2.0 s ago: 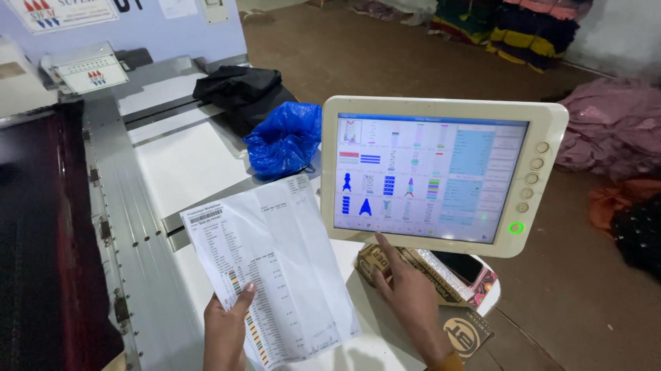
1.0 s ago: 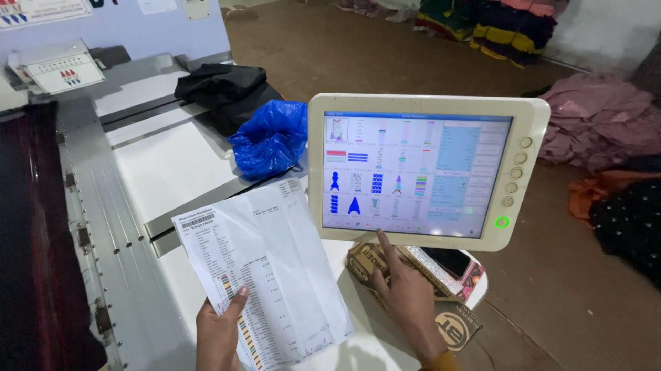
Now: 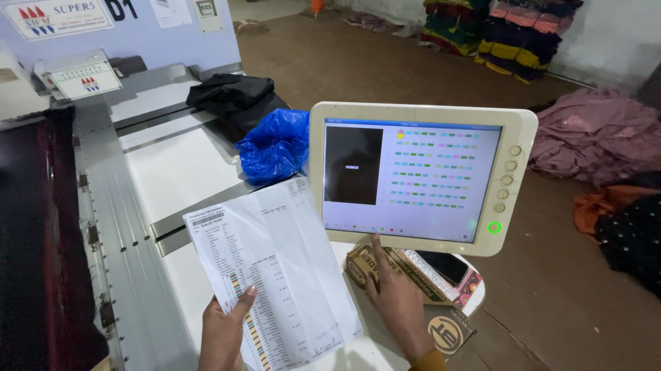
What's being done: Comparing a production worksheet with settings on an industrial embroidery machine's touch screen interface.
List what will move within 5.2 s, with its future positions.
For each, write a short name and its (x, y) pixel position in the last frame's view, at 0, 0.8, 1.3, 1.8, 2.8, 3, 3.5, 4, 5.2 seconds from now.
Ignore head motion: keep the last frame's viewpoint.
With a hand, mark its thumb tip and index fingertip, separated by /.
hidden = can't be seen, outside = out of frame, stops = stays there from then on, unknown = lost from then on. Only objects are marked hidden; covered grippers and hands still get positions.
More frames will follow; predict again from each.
white printed production worksheet: (277, 272) (271, 275) (284, 266) (289, 268) (281, 272) (287, 272) (285, 274) (272, 271) (242, 258)
left hand: (253, 289)/(252, 284) (239, 288)/(246, 275) (259, 294)/(265, 283) (268, 297)/(269, 286) (232, 277)/(253, 275) (241, 278)/(258, 273) (238, 280)/(253, 276) (227, 282)/(242, 272) (200, 283)/(214, 274)
right hand: (367, 278)/(379, 234) (319, 274)/(311, 280) (328, 273)/(325, 269) (331, 278)/(330, 272) (329, 282)/(325, 281) (333, 281)/(333, 289) (335, 278)/(326, 278) (338, 275)/(329, 273) (343, 265)/(349, 227)

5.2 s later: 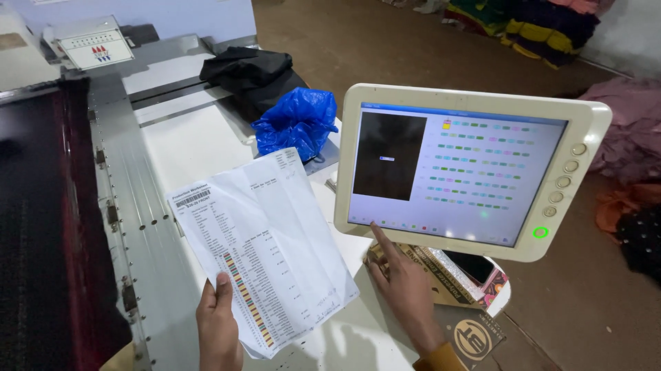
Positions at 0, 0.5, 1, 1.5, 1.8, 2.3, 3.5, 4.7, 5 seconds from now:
white printed production worksheet: (264, 249) (292, 259) (309, 267) (294, 264) (278, 259) (284, 259) (311, 270) (258, 256) (268, 258)
left hand: (222, 275)/(235, 265) (248, 272)/(260, 263) (264, 274)/(277, 268) (259, 278)/(268, 268) (243, 278)/(249, 268) (248, 275)/(251, 265) (274, 277)/(282, 268) (243, 287)/(240, 278) (251, 288)/(248, 276)
right hand: (369, 261)/(377, 221) (353, 274)/(353, 258) (367, 281)/(361, 276) (358, 279)/(354, 270) (389, 268)/(392, 234) (401, 266)/(407, 236) (365, 276)/(358, 268) (350, 258)/(353, 218) (343, 260)/(337, 248)

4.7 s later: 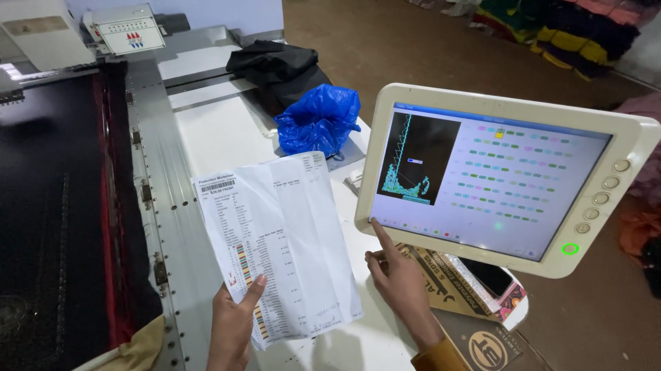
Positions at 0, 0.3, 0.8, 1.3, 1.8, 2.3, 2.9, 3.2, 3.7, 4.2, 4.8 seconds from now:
white printed production worksheet: (279, 247) (289, 251) (319, 252) (330, 246) (321, 241) (303, 225) (281, 221) (273, 224) (282, 227) (331, 239) (321, 227)
left hand: (264, 277)/(260, 268) (271, 278)/(268, 267) (292, 271)/(295, 260) (310, 281)/(312, 271) (306, 280)/(304, 268) (297, 276)/(292, 268) (283, 274)/(278, 266) (276, 275)/(270, 267) (281, 276)/(267, 271) (316, 281)/(314, 265) (311, 283)/(306, 265)
right hand: (369, 257)/(376, 217) (364, 259)/(357, 246) (376, 271)/(371, 271) (385, 269)/(378, 269) (381, 273)/(377, 273) (417, 269)/(413, 251) (420, 265)/(428, 234) (405, 263)/(410, 227) (384, 262)/(380, 247) (384, 273)/(378, 268) (383, 278)/(377, 274)

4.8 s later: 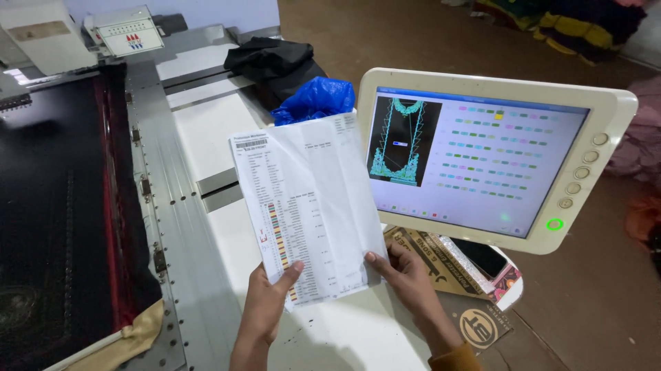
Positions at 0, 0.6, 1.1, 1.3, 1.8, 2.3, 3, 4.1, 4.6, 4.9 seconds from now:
white printed production worksheet: (311, 210) (301, 198) (286, 191) (289, 192) (299, 197) (305, 206) (272, 211) (283, 210) (317, 220) (330, 229)
left hand: (301, 262)/(298, 247) (300, 261)/(295, 247) (289, 257)/(284, 246) (291, 258)/(285, 246) (294, 259)/(290, 250) (286, 260)/(283, 246) (258, 259)/(254, 246) (267, 257)/(262, 242) (292, 260)/(289, 243) (301, 259)/(303, 245)
right hand: (370, 256)/(366, 254) (387, 250)/(382, 243) (441, 241)/(449, 219) (437, 245)/(449, 216) (388, 243)/(379, 232) (367, 251)/(362, 241) (380, 248)/(387, 219) (400, 242)/(401, 222) (370, 249)/(364, 241) (380, 251)/(375, 257)

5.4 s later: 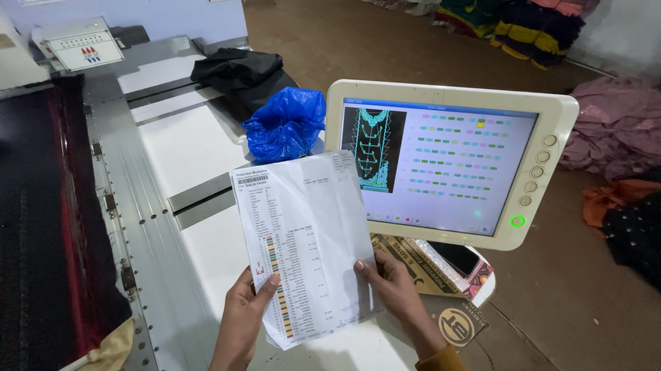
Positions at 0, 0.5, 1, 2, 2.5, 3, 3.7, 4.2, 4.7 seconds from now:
white printed production worksheet: (307, 245) (298, 242) (249, 228) (290, 233) (281, 248) (256, 245) (262, 246) (298, 251) (319, 239)
left hand: (277, 276)/(279, 261) (273, 281)/(274, 265) (238, 276)/(235, 266) (268, 275)/(268, 260) (267, 278)/(266, 263) (245, 277)/(241, 265) (248, 277)/(246, 263) (280, 277)/(279, 263) (304, 285)/(303, 271)
right hand: (360, 263)/(356, 268) (349, 264)/(351, 268) (395, 246)/(397, 228) (362, 250)/(358, 239) (344, 261)/(339, 260) (350, 252)/(361, 219) (349, 252)/(353, 227) (350, 259)/(343, 256) (366, 255)/(359, 253)

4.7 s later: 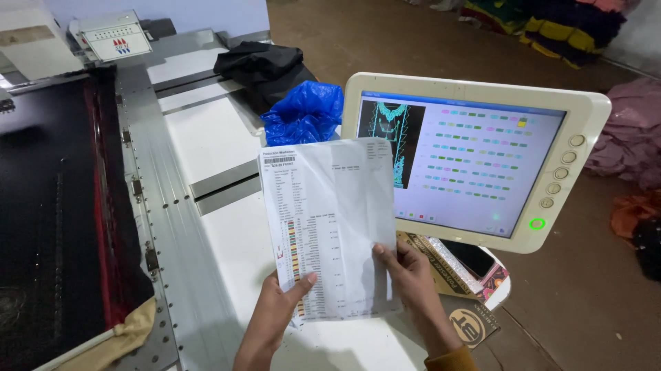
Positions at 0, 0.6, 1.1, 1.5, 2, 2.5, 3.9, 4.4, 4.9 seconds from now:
white printed production worksheet: (332, 231) (319, 233) (323, 258) (326, 268) (309, 261) (314, 262) (310, 245) (277, 233) (284, 237)
left hand: (315, 274)/(315, 261) (306, 261)/(302, 251) (300, 258)/(300, 254) (302, 258)/(303, 252) (284, 256)/(283, 253) (288, 256)/(288, 254) (301, 268)/(300, 259) (269, 261)/(264, 255) (273, 262)/(271, 256)
right hand: (378, 249)/(371, 247) (376, 256)/(372, 253) (377, 256)/(371, 251) (373, 253)/(368, 251) (423, 246)/(435, 220) (404, 246)/(396, 235) (360, 255)/(357, 245) (374, 254)/(383, 224) (374, 257)/(386, 222)

